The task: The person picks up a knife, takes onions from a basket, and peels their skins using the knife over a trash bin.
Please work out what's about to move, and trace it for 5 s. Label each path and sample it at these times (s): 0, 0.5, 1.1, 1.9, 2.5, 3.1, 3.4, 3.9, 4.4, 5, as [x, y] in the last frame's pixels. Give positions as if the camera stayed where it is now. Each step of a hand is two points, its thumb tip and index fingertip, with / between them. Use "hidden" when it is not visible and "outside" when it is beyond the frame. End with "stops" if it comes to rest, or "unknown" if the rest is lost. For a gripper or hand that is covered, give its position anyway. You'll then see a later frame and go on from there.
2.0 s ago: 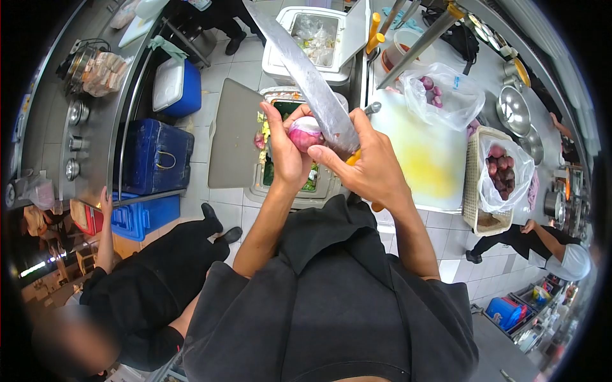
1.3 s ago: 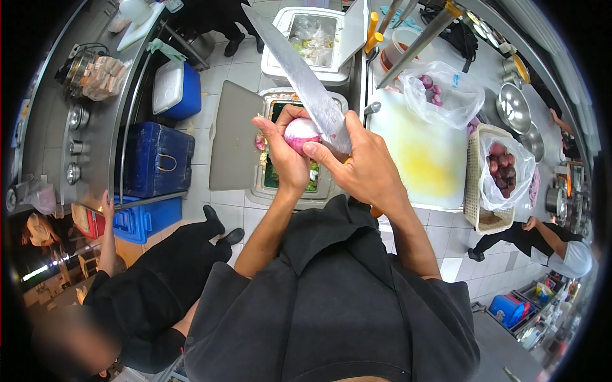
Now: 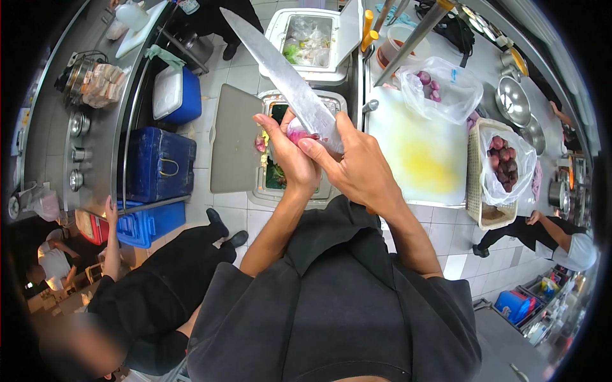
large knife with yellow handle: [302, 99] [310, 89] [316, 85] [303, 96] [328, 82] [306, 101] [297, 103] [293, 105] [286, 111] [313, 98]
red onion: [300, 133] [308, 125] [317, 129] [312, 124] [297, 110] [271, 131] [288, 134] [295, 136] [297, 140] [301, 127]
left hand: [251, 118]/[307, 114] [261, 103]/[311, 105] [302, 105]/[324, 113] [277, 101]/[318, 101] [269, 98]/[304, 103] [248, 121]/[279, 113] [262, 119]/[295, 120] [268, 114]/[303, 120] [276, 115]/[302, 120] [271, 113]/[306, 121]
right hand: [304, 143]/[334, 134] [321, 135]/[346, 132] [327, 136]/[353, 110] [326, 129]/[348, 124] [330, 128]/[341, 129] [302, 128]/[322, 126] [303, 124]/[319, 130] [295, 145]/[323, 131] [303, 142]/[324, 135] [307, 133]/[329, 126]

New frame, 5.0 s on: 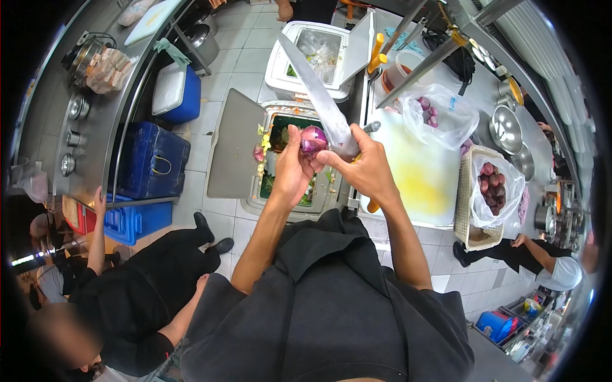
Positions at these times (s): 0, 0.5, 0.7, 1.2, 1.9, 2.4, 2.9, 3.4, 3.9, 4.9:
large knife with yellow handle: [329, 115] [314, 115] [311, 116] [328, 109] [309, 117] [337, 106] [332, 107] [322, 108] [337, 103] [356, 105]
left hand: [286, 124]/[318, 136] [287, 125]/[317, 140] [287, 126]/[315, 139] [294, 125]/[326, 134] [291, 124]/[318, 122] [299, 131]/[317, 124] [299, 132]/[314, 124] [298, 130]/[313, 122] [303, 128]/[311, 123] [298, 127]/[313, 124]
right hand: [321, 148]/[340, 143] [315, 155]/[343, 145] [315, 156]/[343, 146] [319, 150]/[344, 138] [317, 153]/[343, 144] [321, 148]/[352, 140] [319, 149]/[353, 141] [320, 144]/[351, 141] [325, 143]/[355, 131] [334, 146]/[358, 133]

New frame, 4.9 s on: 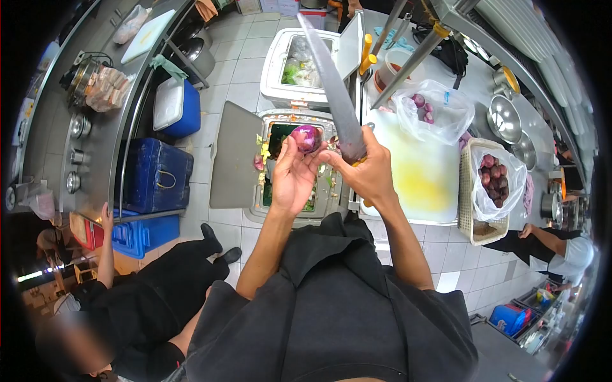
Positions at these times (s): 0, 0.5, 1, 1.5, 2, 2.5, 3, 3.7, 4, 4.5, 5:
large knife with yellow handle: [341, 109] [326, 111] [322, 109] [322, 109] [320, 110] [317, 114] [320, 109] [341, 112] [325, 115] [315, 119] [302, 122]
red onion: [305, 138] [308, 145] [309, 146] [310, 146] [310, 147] [310, 145] [313, 146] [286, 140] [276, 145] [276, 149] [296, 152]
left hand: [287, 135]/[302, 131] [296, 149]/[295, 135] [305, 152]/[299, 134] [306, 153]/[299, 134] [314, 155]/[303, 128] [314, 154]/[308, 128] [319, 158]/[310, 127] [286, 146]/[284, 128] [274, 149]/[274, 133] [273, 152]/[275, 135] [293, 160]/[296, 141]
right hand: [322, 152]/[346, 136] [330, 132]/[340, 147] [328, 136]/[337, 144] [325, 147]/[337, 142] [323, 150]/[336, 142] [324, 156]/[338, 153] [322, 148]/[337, 137] [321, 157]/[340, 131] [317, 152]/[329, 139] [323, 142]/[327, 144] [314, 141]/[318, 142]

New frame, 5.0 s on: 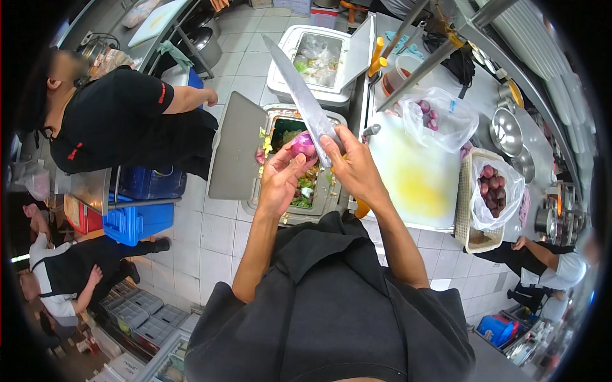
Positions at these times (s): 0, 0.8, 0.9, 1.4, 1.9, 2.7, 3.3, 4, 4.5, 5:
large knife with yellow handle: [314, 117] [310, 119] [314, 116] [326, 114] [321, 115] [320, 115] [326, 111] [321, 113] [345, 108] [370, 117]
red onion: [304, 146] [305, 147] [307, 146] [310, 150] [311, 150] [312, 150] [315, 150] [312, 146] [309, 145] [311, 175]
left hand: [301, 153]/[305, 135] [311, 154]/[307, 131] [311, 152]/[306, 129] [311, 157]/[307, 126] [314, 156]/[312, 128] [317, 158]/[313, 127] [317, 157]/[316, 129] [314, 154]/[310, 127] [294, 145]/[306, 125] outside
right hand: [324, 136]/[327, 138] [319, 151]/[330, 148] [323, 150]/[331, 147] [333, 133]/[332, 138] [331, 133]/[336, 139] [330, 135]/[338, 142] [335, 132]/[337, 135] [325, 142]/[332, 140] [338, 142]/[342, 128] [377, 128]/[359, 142]

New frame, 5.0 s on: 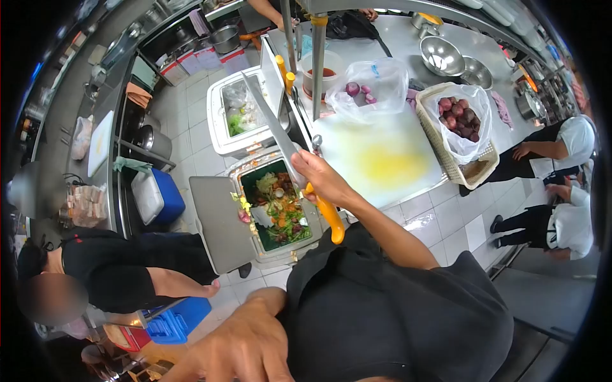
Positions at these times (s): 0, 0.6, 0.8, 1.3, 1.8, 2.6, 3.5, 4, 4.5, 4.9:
large knife with yellow handle: [285, 145] [287, 147] [288, 141] [259, 159] [269, 148] [263, 152] [267, 149] [268, 144] [245, 185] [259, 155]
red onion: [246, 234] [234, 342] [262, 194] [265, 198] [267, 196] [270, 190] [261, 192] [264, 191] [266, 193] [243, 190]
left hand: outside [193, 327]/[165, 279] [262, 207]/[235, 172] [260, 206]/[251, 177] [279, 205]/[257, 177] [278, 202]/[261, 175] [266, 200]/[251, 178] [259, 204]/[259, 179] [254, 198]/[255, 179] [229, 200]/[245, 181]
right hand: [292, 153]/[292, 169] [294, 160]/[291, 168] [295, 181]/[299, 161] [270, 204]/[281, 180] [273, 203]/[283, 164] [277, 194]/[284, 177] [278, 211]/[285, 166] [274, 195]/[285, 157] [270, 213]/[281, 194] [273, 180]/[282, 176]

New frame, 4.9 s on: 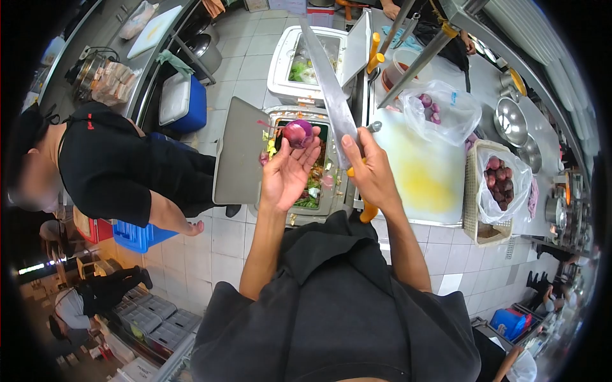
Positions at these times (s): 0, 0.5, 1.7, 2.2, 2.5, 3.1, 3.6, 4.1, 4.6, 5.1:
large knife with yellow handle: [338, 110] [332, 111] [326, 111] [333, 110] [319, 111] [334, 111] [332, 112] [322, 112] [341, 108] [329, 109]
red onion: [298, 134] [309, 143] [310, 143] [314, 141] stops
left hand: [280, 136]/[304, 126] [300, 153]/[306, 131] [303, 154]/[305, 129] [307, 156]/[308, 129] [311, 154]/[309, 130] [305, 153]/[309, 135] [308, 154]/[312, 139] [308, 150]/[314, 135] [311, 146]/[313, 133] [318, 147]/[314, 124]
right hand: [340, 140]/[346, 141] [331, 131]/[332, 138] [321, 143]/[332, 139] [322, 151]/[338, 134] [324, 151]/[338, 145] [316, 159]/[340, 134] [316, 151]/[342, 135] [325, 146]/[338, 138] [320, 155]/[348, 121] [329, 144]/[339, 132]

